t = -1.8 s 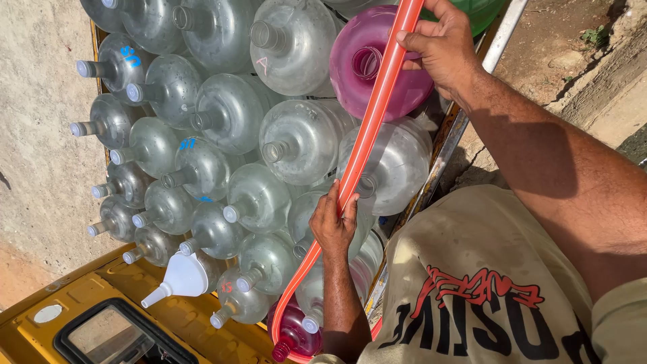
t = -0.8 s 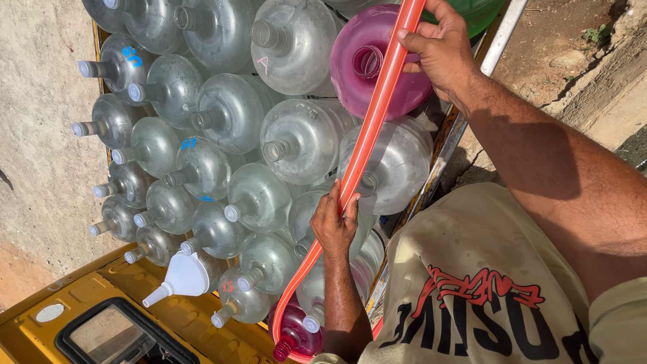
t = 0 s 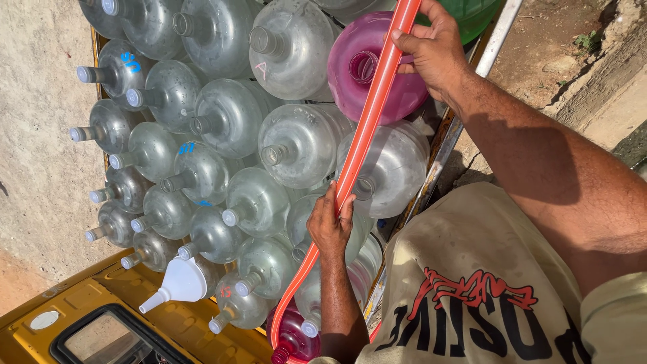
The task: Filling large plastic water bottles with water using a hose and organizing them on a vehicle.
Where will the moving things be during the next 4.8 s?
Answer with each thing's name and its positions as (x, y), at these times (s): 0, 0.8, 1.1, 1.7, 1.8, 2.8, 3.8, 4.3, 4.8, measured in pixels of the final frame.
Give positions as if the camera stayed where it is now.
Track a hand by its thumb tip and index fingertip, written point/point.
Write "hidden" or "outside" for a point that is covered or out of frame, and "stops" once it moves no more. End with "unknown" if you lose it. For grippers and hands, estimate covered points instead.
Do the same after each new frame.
orange-red hose with white stripes: (348, 179) (254, 216) (247, 215) (254, 196) (251, 198) (228, 240) stops
left hand: (354, 196)/(331, 182) (228, 245)/(219, 246) (228, 235)/(219, 236) (268, 200)/(253, 190) (268, 201)/(251, 190) (334, 240)/(321, 230) (364, 233)/(366, 231) (371, 215)/(376, 196) (383, 201)/(386, 186)
right hand: (396, 35)/(406, 0) (301, 135)/(310, 107) (305, 143)/(320, 115) (353, 213)/(329, 208) (351, 207)/(335, 202) (367, 196)/(346, 155) (400, 182)/(363, 170) (391, 201)/(362, 172) (388, 213)/(356, 178)

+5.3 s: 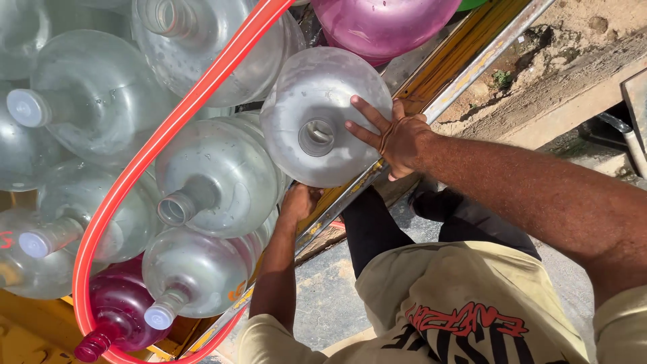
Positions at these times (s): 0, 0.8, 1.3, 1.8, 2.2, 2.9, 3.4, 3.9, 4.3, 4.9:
left hand: (320, 192)/(321, 183) (369, 141)/(347, 104) (364, 119)/(358, 97) (357, 127)/(339, 99) (333, 208)/(301, 200) (341, 213)/(310, 198) (348, 222)/(314, 203) (334, 225)/(315, 214) (320, 186)/(282, 177) (307, 175)/(276, 166)
right hand: (392, 182)/(348, 126) (443, 9)/outside unknown

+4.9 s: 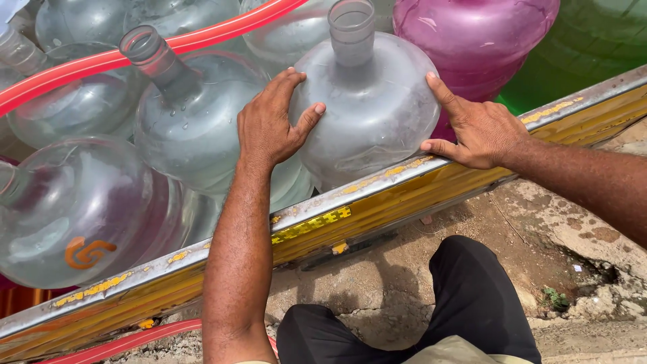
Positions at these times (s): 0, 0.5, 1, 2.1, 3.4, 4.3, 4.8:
left hand: (324, 108)/(301, 80) (321, 99)/(301, 67) (327, 109)/(310, 66) (290, 100)/(279, 98) (276, 108)/(271, 111) (276, 109)/(272, 111) (282, 114)/(274, 105)
right hand: (424, 148)/(435, 78) (420, 146)/(425, 74) (417, 143)/(428, 53) (434, 83)/(453, 44) (432, 79)/(447, 44) (433, 82)/(447, 51) (431, 83)/(450, 62)

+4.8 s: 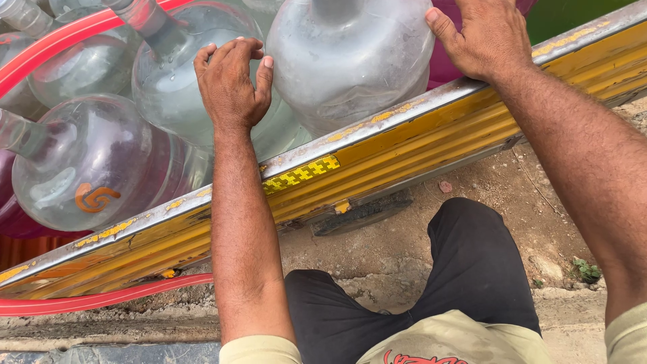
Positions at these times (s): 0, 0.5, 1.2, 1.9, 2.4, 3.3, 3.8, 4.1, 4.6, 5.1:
left hand: (267, 57)/(259, 47) (252, 51)/(258, 50) (255, 50)/(259, 51) (255, 48)/(260, 50) (255, 49)/(258, 50) (275, 74)/(264, 47) (272, 73)/(263, 50) (270, 70)/(262, 50) (273, 69)/(264, 49) (270, 64)/(264, 49)
right hand: (429, 21)/outside (431, 21)/(454, 18) (426, 21)/(446, 12) (430, 25)/(459, 26) unknown

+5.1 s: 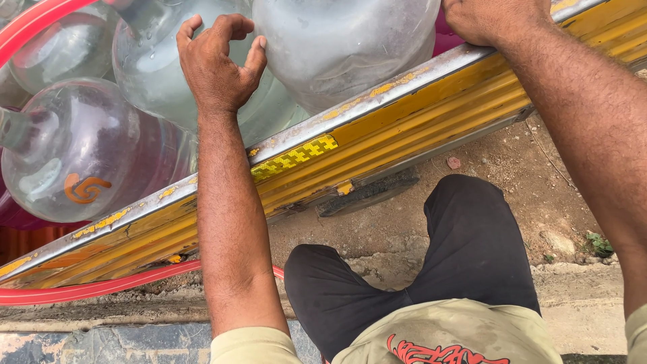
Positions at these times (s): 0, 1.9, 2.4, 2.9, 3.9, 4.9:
left hand: (257, 44)/(249, 29) (212, 40)/(212, 27) (222, 32)/(222, 20) (256, 44)/(239, 21) (245, 45)/(246, 29) (234, 54)/(241, 53)

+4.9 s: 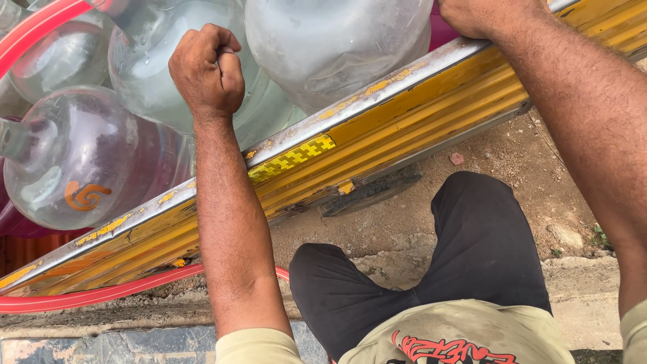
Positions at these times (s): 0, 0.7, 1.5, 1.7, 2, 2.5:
left hand: (223, 53)/(230, 52) (225, 21)/(220, 12) (144, 34)/outside (162, 27)/outside (356, 68)/(338, 21) (363, 69)/(355, 48)
right hand: (453, 3)/(455, 11) outside outside/(457, 8) (450, 2)/(455, 12) outside/(459, 5) outside

